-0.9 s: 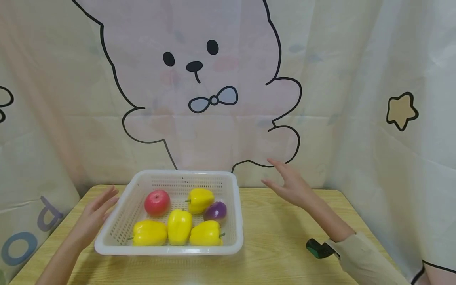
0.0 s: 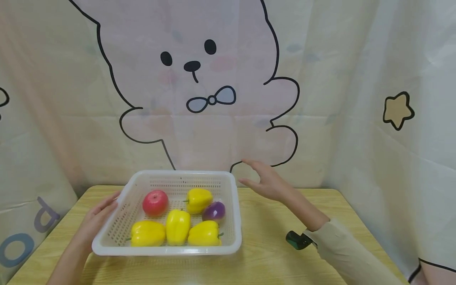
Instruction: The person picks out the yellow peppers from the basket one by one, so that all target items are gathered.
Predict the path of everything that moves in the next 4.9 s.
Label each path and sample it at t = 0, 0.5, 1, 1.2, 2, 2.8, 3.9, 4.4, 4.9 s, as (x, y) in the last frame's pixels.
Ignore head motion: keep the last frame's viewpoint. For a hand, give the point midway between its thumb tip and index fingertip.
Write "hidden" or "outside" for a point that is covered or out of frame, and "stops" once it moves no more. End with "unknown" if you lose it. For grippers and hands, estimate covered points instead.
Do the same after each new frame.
right hand: (245, 170) (235, 172) (224, 173) (220, 174) (208, 172) (198, 175) (192, 190) (195, 196) (195, 197)

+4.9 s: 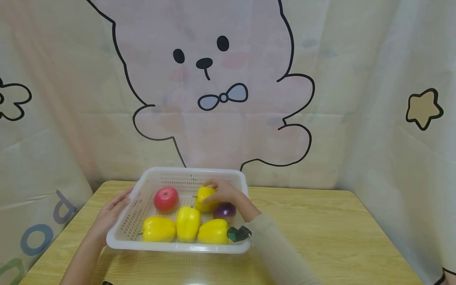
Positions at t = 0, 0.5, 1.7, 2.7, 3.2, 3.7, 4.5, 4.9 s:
yellow bell pepper: (207, 199) (206, 199) (203, 194) (206, 187) (211, 187) (215, 187) (225, 188) (231, 189)
right hand: (205, 195) (204, 195) (202, 189) (206, 182) (212, 182) (217, 182) (228, 182) (235, 183)

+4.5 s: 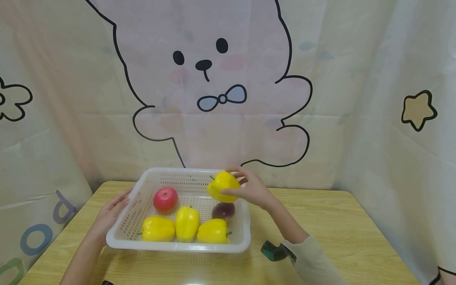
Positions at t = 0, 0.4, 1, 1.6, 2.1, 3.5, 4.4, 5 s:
yellow bell pepper: (224, 188) (230, 189) (236, 189) (243, 189) (250, 192) (261, 195) (268, 196) (270, 200)
right hand: (227, 182) (234, 183) (241, 183) (249, 184) (256, 186) (268, 190) (274, 191) (276, 194)

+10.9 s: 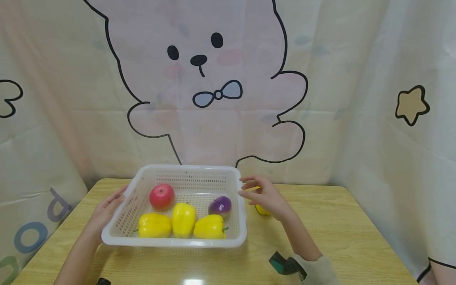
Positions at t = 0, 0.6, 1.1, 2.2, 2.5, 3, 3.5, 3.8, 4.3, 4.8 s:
yellow bell pepper: (209, 226) (209, 226) (209, 226) (209, 226) (209, 226) (209, 228) (209, 226) (207, 224) (207, 218) (206, 214)
right hand: (243, 187) (224, 194) (215, 199) (208, 215) (207, 221) (206, 227) (206, 224) (205, 220) (205, 213) (206, 208)

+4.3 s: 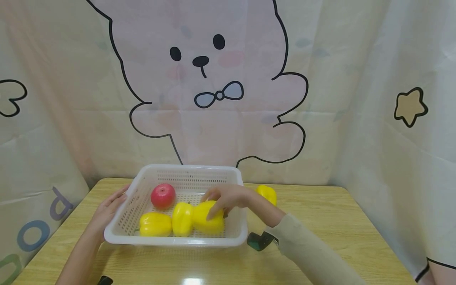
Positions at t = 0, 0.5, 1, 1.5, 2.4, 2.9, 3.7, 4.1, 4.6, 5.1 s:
yellow bell pepper: (208, 217) (208, 213) (211, 209) (216, 205) (227, 204) (237, 204) (253, 204) (259, 205) (266, 203) (274, 200)
right hand: (206, 212) (207, 207) (212, 204) (218, 200) (232, 198) (244, 198) (260, 200) (266, 200) (274, 199) (281, 195)

